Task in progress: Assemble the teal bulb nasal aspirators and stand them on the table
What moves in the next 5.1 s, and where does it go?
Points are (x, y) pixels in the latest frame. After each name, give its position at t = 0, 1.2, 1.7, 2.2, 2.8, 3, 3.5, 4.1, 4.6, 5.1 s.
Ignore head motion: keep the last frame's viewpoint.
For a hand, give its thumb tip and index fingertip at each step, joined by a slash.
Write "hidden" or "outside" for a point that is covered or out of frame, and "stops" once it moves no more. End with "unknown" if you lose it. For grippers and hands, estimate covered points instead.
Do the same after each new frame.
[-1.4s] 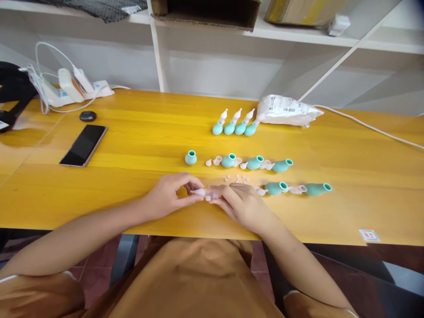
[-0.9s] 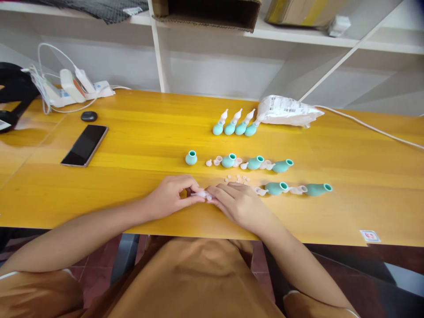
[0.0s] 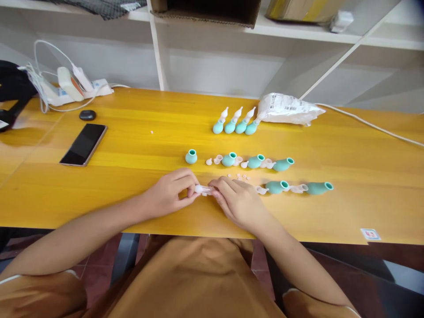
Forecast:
white nozzle with clear tube: (203, 190) (198, 195) (198, 193) (212, 182) (206, 193) (205, 193) (196, 194) (197, 192) (199, 192) (200, 195)
left hand: (197, 192)/(189, 199) (146, 123)/(145, 119) (158, 120)/(151, 123) (206, 188)/(204, 188) (207, 206)/(210, 185) (207, 205)/(207, 187) (208, 205)/(204, 192) (208, 201)/(203, 193) (210, 199)/(203, 197) (210, 205)/(203, 197)
right hand: (212, 190)/(211, 189) (204, 200)/(207, 201) (204, 197)/(208, 198) (215, 189)/(212, 182) (210, 200)/(205, 189) (208, 202)/(204, 190) (209, 197)/(197, 186) (205, 203)/(202, 198) (213, 199)/(208, 194) (210, 201)/(207, 195)

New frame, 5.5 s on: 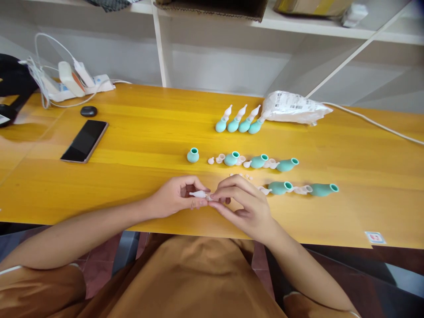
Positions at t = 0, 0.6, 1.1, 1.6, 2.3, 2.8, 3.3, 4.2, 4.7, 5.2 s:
white nozzle with clear tube: (202, 194) (201, 193) (200, 193) (201, 191) (207, 195) (212, 199) (219, 199) (212, 197) (211, 198) (213, 202)
teal rubber bulb: (193, 155) (193, 155) (193, 155) (193, 155) (193, 155) (193, 155) (189, 173) (190, 190) (190, 191) (191, 197)
left hand: (212, 205)/(204, 197) (211, 201)/(203, 197) (211, 201)/(202, 197) (210, 199)/(201, 195) (210, 205)/(203, 194) (190, 164)/(187, 135) (190, 180)/(196, 170) (207, 198)/(208, 194) (207, 200)/(204, 195) (204, 205)/(201, 194)
right hand: (212, 203)/(211, 199) (212, 201)/(208, 196) (212, 200)/(211, 199) (209, 200)/(210, 190) (209, 198)/(206, 192) (212, 198)/(205, 195) (217, 192)/(209, 187) (214, 197)/(205, 194) (214, 199)/(207, 194) (214, 205)/(207, 195)

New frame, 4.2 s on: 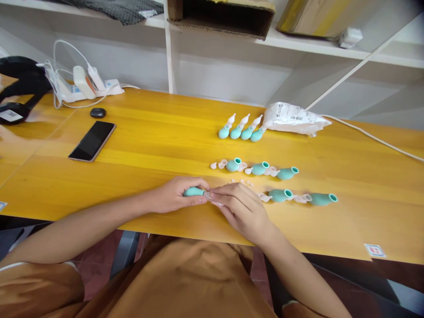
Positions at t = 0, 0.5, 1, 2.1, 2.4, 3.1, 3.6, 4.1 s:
left hand: (210, 201)/(211, 197) (210, 204)/(207, 198) (207, 208)/(204, 197) (212, 197)/(199, 198) (214, 202)/(199, 198) (211, 198)/(199, 193) (212, 201)/(199, 195) (209, 204)/(198, 197)
right hand: (217, 201)/(208, 197) (216, 203)/(211, 198) (217, 209)/(210, 199) (226, 200)/(213, 189) (225, 199)/(213, 191) (223, 196)/(215, 190) (221, 198)/(213, 194) (220, 199)/(213, 196)

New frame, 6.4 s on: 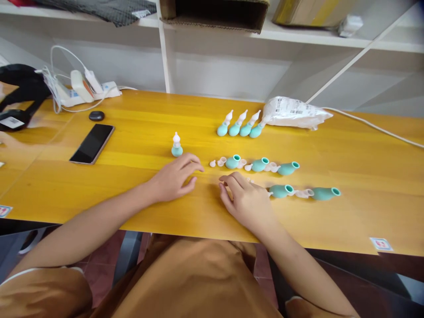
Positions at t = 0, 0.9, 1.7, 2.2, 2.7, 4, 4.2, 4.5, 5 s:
white nozzle tip: (213, 163) (213, 163) (203, 174) (197, 181) (195, 185) (206, 198) stops
left hand: (194, 174)/(202, 170) (205, 177)/(218, 167) (207, 179)/(211, 175) (199, 182)/(203, 180) (197, 187)/(196, 189) (210, 203)/(206, 197) (210, 203)/(206, 196) (212, 197)/(202, 192) (213, 198)/(202, 194)
right hand: (223, 183)/(223, 183) (229, 181)/(230, 184) (231, 181)/(228, 183) (221, 185)/(224, 185) (226, 184)/(227, 187) (213, 198)/(212, 196) (211, 201)/(210, 198) (214, 199)/(211, 196) (214, 199)/(210, 196)

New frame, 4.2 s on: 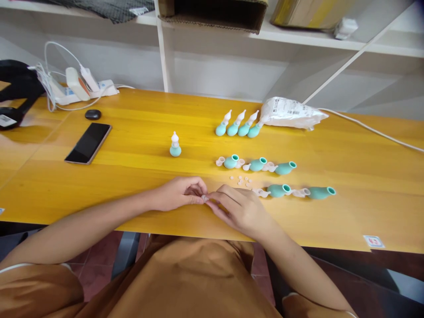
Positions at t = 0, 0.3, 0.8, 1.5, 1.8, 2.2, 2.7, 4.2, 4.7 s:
left hand: (209, 203)/(204, 196) (210, 198)/(200, 192) (212, 198)/(201, 194) (211, 196)/(200, 194) (211, 200)/(201, 195) (211, 198)/(201, 194) (209, 192)/(206, 189) (192, 178)/(198, 180) (192, 179)/(197, 180)
right hand: (209, 201)/(209, 198) (213, 199)/(209, 196) (212, 199)/(208, 196) (213, 200)/(206, 196) (212, 200)/(206, 196) (212, 199)/(208, 195) (218, 193)/(212, 188) (219, 182)/(217, 164) (219, 182)/(218, 162)

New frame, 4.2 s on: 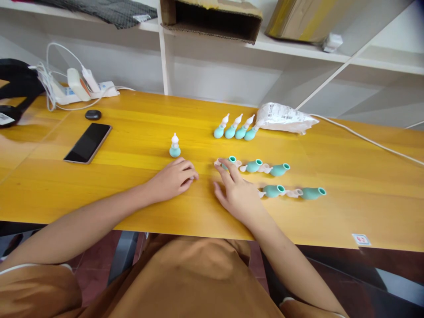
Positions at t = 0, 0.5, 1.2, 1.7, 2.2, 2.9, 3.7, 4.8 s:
clear connector tube: (218, 163) (217, 163) hidden hidden hidden (198, 192) stops
left hand: (191, 179)/(196, 181) (191, 179)/(196, 181) (191, 180)/(196, 181) (205, 198)/(203, 193) (208, 207)/(204, 201) (198, 197)/(203, 197) (199, 197)/(202, 197) (207, 200)/(203, 197)
right hand: (217, 182)/(215, 165) (217, 182)/(216, 164) (217, 182)/(213, 175) (209, 201)/(201, 197) (210, 204)/(202, 199) (225, 180)/(226, 183) (228, 176)/(230, 182) (213, 200)/(202, 195)

